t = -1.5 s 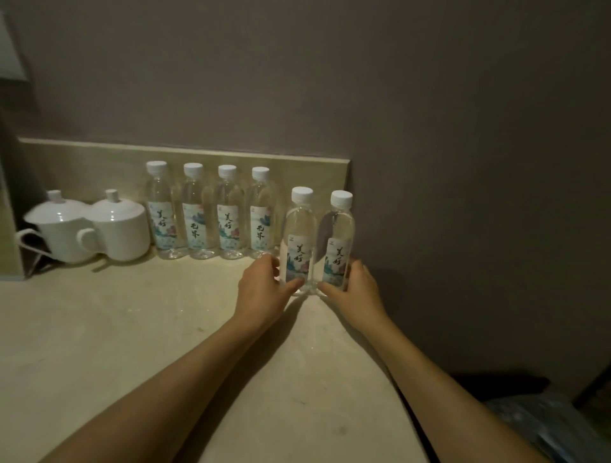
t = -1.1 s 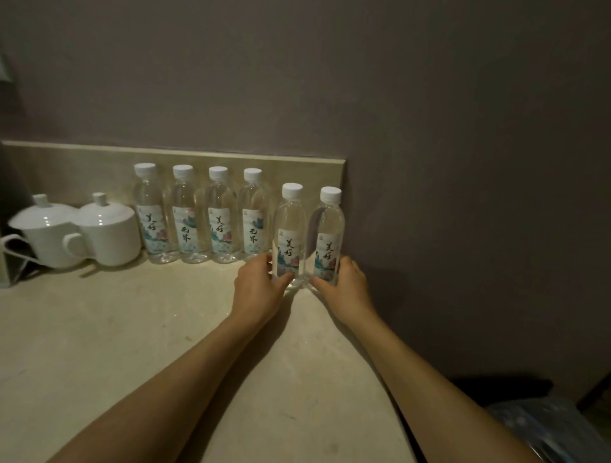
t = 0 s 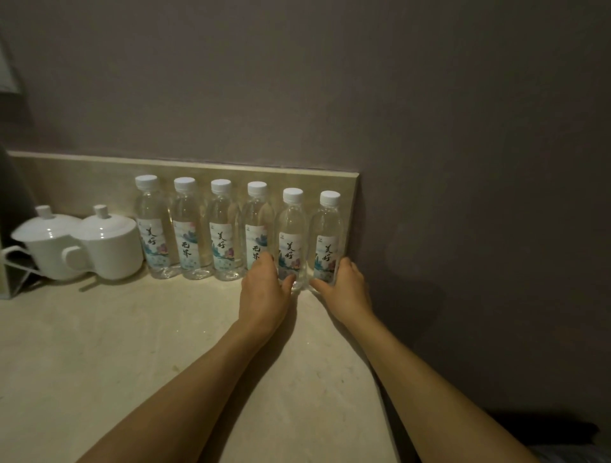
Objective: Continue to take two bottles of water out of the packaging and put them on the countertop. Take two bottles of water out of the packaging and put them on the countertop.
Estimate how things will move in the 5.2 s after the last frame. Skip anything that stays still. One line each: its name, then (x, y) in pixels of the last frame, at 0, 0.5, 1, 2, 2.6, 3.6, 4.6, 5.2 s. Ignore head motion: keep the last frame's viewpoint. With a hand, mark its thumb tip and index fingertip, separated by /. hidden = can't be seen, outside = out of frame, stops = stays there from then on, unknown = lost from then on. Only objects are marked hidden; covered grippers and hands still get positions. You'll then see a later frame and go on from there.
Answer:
clear water bottle with white cap: (291, 241) (290, 237) (291, 234) (291, 233) (292, 233) (305, 239) stops
left hand: (294, 273)/(280, 259) (292, 270)/(279, 257) (292, 267)/(280, 258) (292, 264)/(280, 257) (294, 264)/(283, 258) (585, 302)/(573, 323) outside outside
right hand: (310, 279)/(332, 265) (308, 273)/(330, 262) (309, 271)/(331, 258) (309, 269)/(331, 258) (311, 268)/(334, 259) (607, 337)/(608, 350) outside outside

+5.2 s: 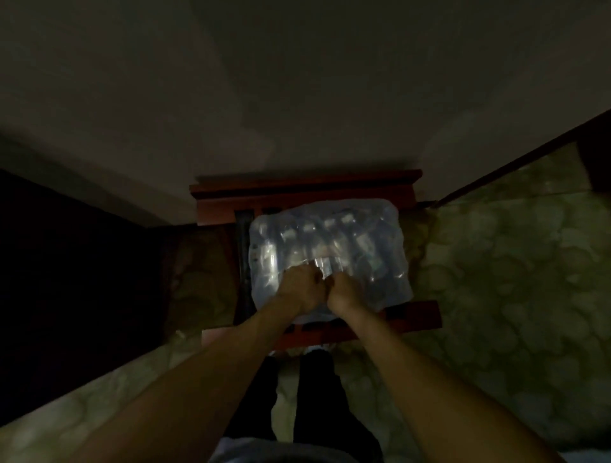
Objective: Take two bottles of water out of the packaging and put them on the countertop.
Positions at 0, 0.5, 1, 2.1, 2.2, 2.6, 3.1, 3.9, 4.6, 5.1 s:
clear water bottle with white cap: hidden hidden hidden (308, 278) (313, 289) (306, 319) (293, 255) hidden hidden hidden
clear water bottle with white cap: hidden hidden hidden (351, 302) (352, 305) (366, 321) (434, 299) hidden hidden hidden
left hand: (321, 277)/(318, 289) (308, 285)/(300, 287) (300, 291)/(291, 295) (322, 264)/(312, 278) (317, 265)/(318, 283) (319, 305)/(307, 312) (315, 369)/(341, 320) unknown
right hand: (330, 285)/(325, 295) (320, 278)/(317, 283) (309, 284)/(316, 288) (343, 287)/(361, 302) (342, 289)/(364, 305) (358, 295)/(387, 295) (473, 308)/(400, 297) unknown

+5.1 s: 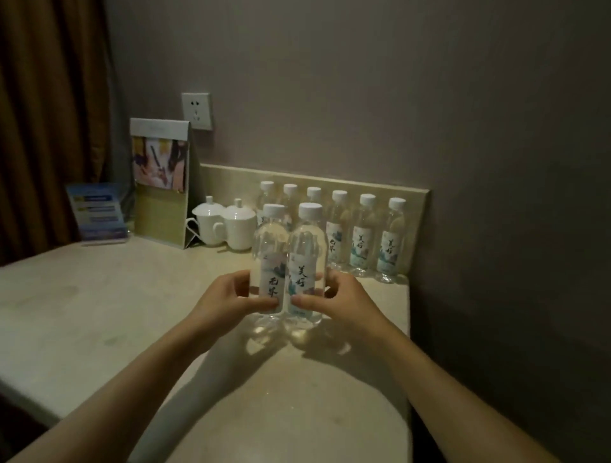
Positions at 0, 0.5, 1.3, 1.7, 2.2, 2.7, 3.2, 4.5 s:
clear water bottle with white cap: (271, 263) (243, 237) (241, 222) (248, 220) stops
clear water bottle with white cap: (306, 264) (274, 241) (269, 229) (275, 227) (280, 225) stops
left hand: (277, 303)/(277, 286) (253, 272)/(257, 254) (265, 249)/(258, 239) (269, 247)/(265, 235) stops
right hand: (291, 301)/(301, 282) (270, 262)/(283, 247) (269, 252)/(295, 251) (276, 248)/(302, 245) (280, 247)/(305, 244) (279, 246)/(304, 241) (280, 247)/(310, 239) (281, 247)/(306, 244)

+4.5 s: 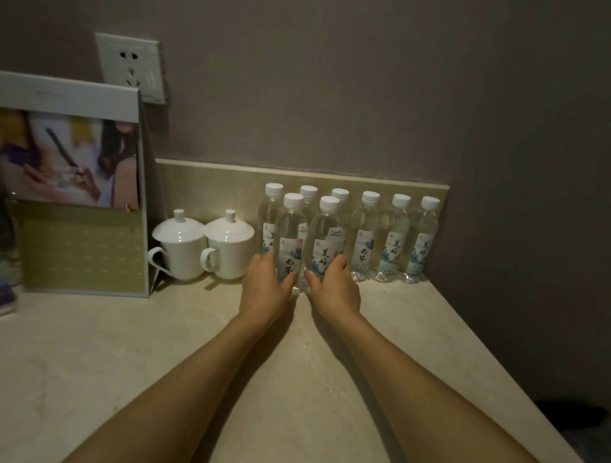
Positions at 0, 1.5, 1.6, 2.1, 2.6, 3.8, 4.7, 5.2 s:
left hand: (296, 268)/(284, 252) outside outside outside outside outside outside unknown
right hand: (308, 269)/(334, 259) outside outside outside outside outside outside outside

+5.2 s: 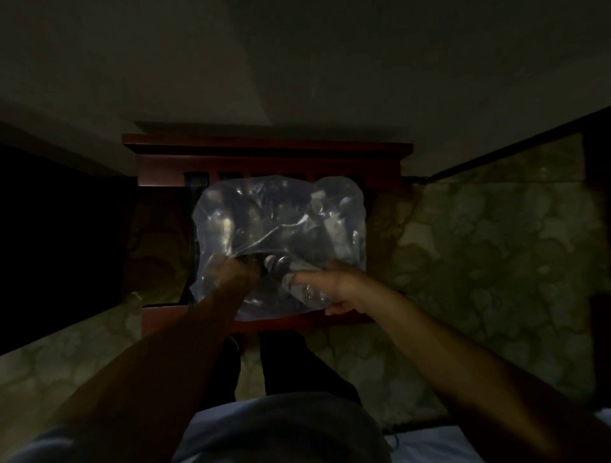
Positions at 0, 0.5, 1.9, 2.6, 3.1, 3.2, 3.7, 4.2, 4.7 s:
right hand: (287, 276)/(303, 276) (302, 280)/(316, 288) unknown

